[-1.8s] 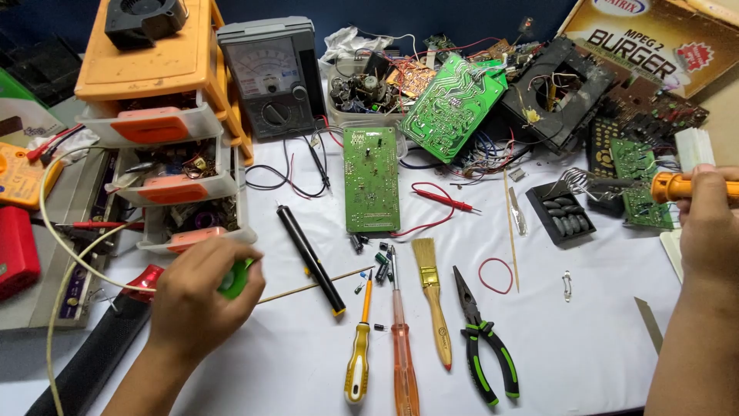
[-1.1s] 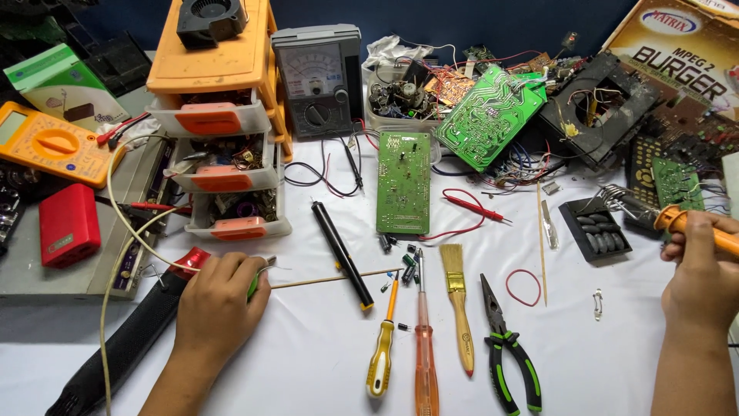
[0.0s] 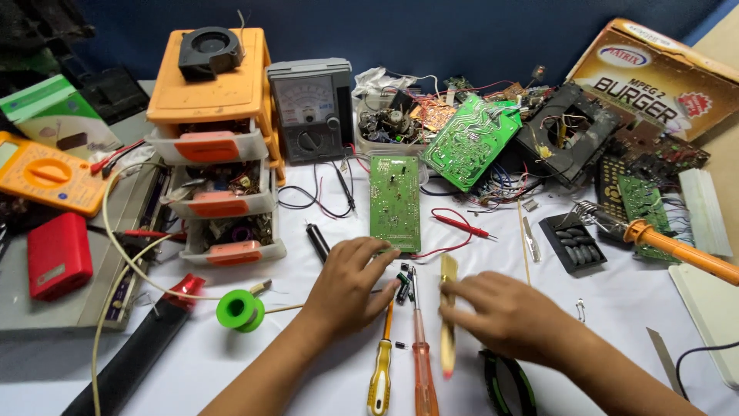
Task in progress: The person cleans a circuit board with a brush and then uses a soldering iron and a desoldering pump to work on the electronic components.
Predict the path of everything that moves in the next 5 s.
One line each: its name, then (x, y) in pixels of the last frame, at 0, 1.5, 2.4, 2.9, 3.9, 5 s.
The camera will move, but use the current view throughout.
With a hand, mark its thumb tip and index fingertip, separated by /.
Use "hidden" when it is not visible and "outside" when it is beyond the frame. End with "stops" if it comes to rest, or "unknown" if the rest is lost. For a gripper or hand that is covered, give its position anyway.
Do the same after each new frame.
wooden paintbrush: (448, 312) (449, 236) (458, 227) (444, 233) (457, 197) (462, 216)
right hand: (463, 312)/(446, 311) (424, 230)/(424, 223) (432, 226)/(429, 218) (415, 232)/(415, 223) (435, 196)/(435, 193) (428, 222)/(429, 211)

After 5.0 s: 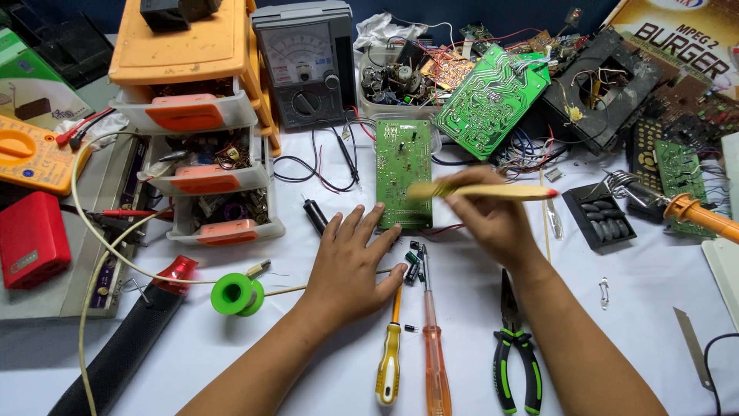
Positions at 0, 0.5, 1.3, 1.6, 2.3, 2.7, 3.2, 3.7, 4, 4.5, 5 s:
wooden paintbrush: (479, 191) (450, 215) (433, 190) (427, 141) (398, 137) (402, 125) (411, 121) (415, 108) (425, 112) (468, 96) (471, 130)
right hand: (442, 198)/(443, 185) (420, 222)/(419, 210) (410, 208)/(404, 193) (411, 153)/(406, 144) (385, 156)/(381, 150) (393, 152)/(383, 148) (396, 141)/(390, 140) (403, 126)/(404, 116) (409, 133)/(406, 129) (450, 108)/(445, 100) (442, 142)/(442, 132)

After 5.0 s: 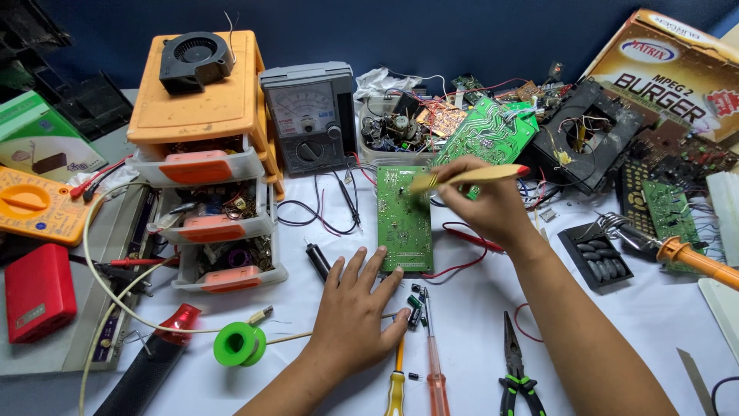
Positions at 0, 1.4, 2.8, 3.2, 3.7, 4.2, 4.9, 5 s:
wooden paintbrush: (466, 178) (473, 170) (476, 199) (473, 214) (478, 250) (473, 252) (480, 258) (489, 251)
right hand: (439, 189)/(439, 180) (445, 182)/(445, 173) (451, 213)/(446, 203) (450, 223)/(446, 211) (449, 261)/(442, 242) (449, 255)/(446, 236) (451, 264)/(446, 249) (459, 251)/(457, 238)

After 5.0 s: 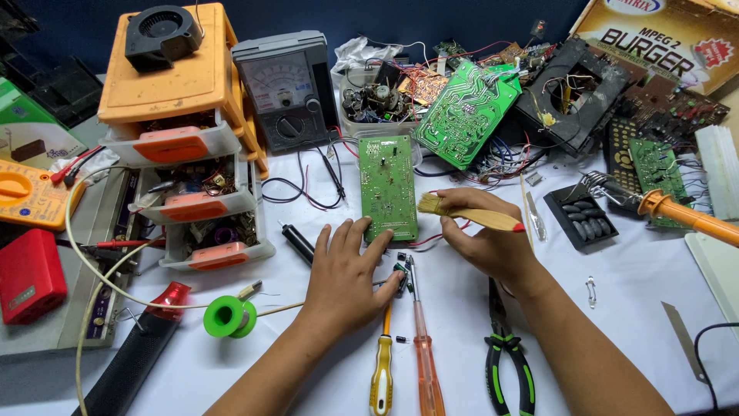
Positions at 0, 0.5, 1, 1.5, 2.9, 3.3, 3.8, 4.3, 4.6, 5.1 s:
wooden paintbrush: (469, 215) (461, 220) (473, 217) (475, 220) (475, 220) (476, 219) (476, 220) (476, 220) (477, 220) (501, 198)
left hand: (399, 272)/(389, 232) (390, 262)/(383, 227) (386, 238)/(385, 235) (386, 238)/(385, 235) (394, 234)/(392, 232) (399, 235)/(397, 234) (403, 234)/(401, 233) (403, 233)/(400, 231) (401, 235)/(401, 235) (379, 224)/(373, 221)
right hand: (439, 217)/(437, 204) (435, 230)/(431, 213) (443, 224)/(440, 207) (445, 225)/(442, 206) (447, 225)/(445, 210) (446, 225)/(444, 209) (447, 225)/(445, 210) (445, 225)/(443, 211) (446, 223)/(443, 212) (468, 212)/(467, 193)

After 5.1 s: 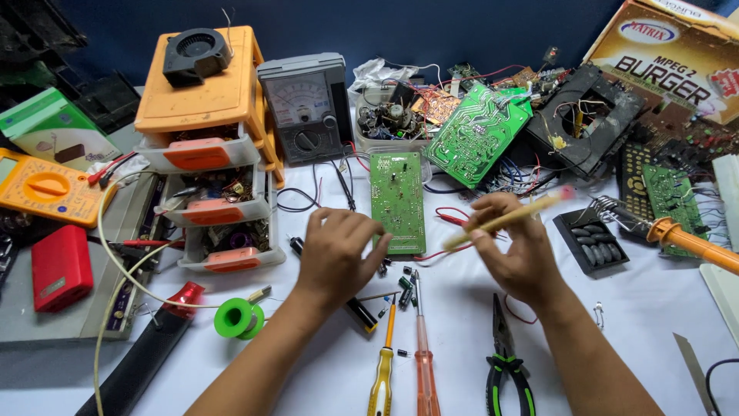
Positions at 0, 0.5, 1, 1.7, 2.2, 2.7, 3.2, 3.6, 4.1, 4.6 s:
orange soldering iron: (669, 231) (669, 231) (669, 231) (702, 244) (656, 204) (598, 155) (525, 91) (512, 89) (519, 82) (507, 86)
wooden paintbrush: (508, 217) (454, 293) stops
black and yellow desoldering pump: (345, 299) (334, 283) (333, 287) (303, 249) (248, 237) (244, 210) (292, 136) (270, 69) (326, 64) (332, 70)
left hand: (387, 236)/(381, 233) (322, 277)/(339, 258) (328, 301)/(344, 282) (307, 261)/(308, 239) (276, 248)/(263, 227) (273, 217)/(245, 180) (239, 123)/(306, 143) (263, 69)/(282, 56) (275, 36)/(331, 78) (324, 66)/(339, 71)
right hand: (474, 229)/(474, 210) (447, 288)/(455, 247) (737, 286)/(738, 309) outside unknown

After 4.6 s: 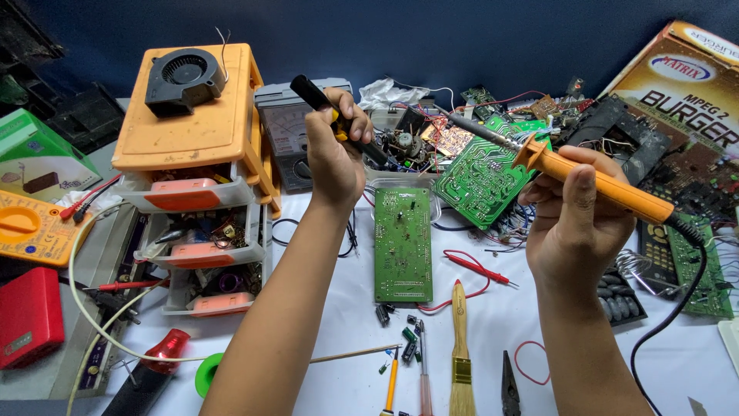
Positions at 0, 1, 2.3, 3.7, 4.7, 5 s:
orange soldering iron: (545, 159) (460, 235) (599, 270) (512, 316) (450, 324) (444, 327)
black and yellow desoldering pump: (339, 120) (290, 167) (357, 185) (290, 278) (293, 271) (297, 271)
rectangular olive-green circuit board: (403, 245) (403, 245) (409, 244) (409, 284) stops
left hand: (330, 109)/(347, 115) (291, 177)/(289, 143) (379, 194)/(378, 198) (305, 274)/(307, 263) (293, 283)/(310, 262) (298, 281)/(315, 262)
right hand: (584, 168)/(564, 155) (455, 248)/(461, 230) (608, 287)/(614, 273) (528, 324)/(513, 302) (461, 322)/(452, 313) (451, 327)/(444, 318)

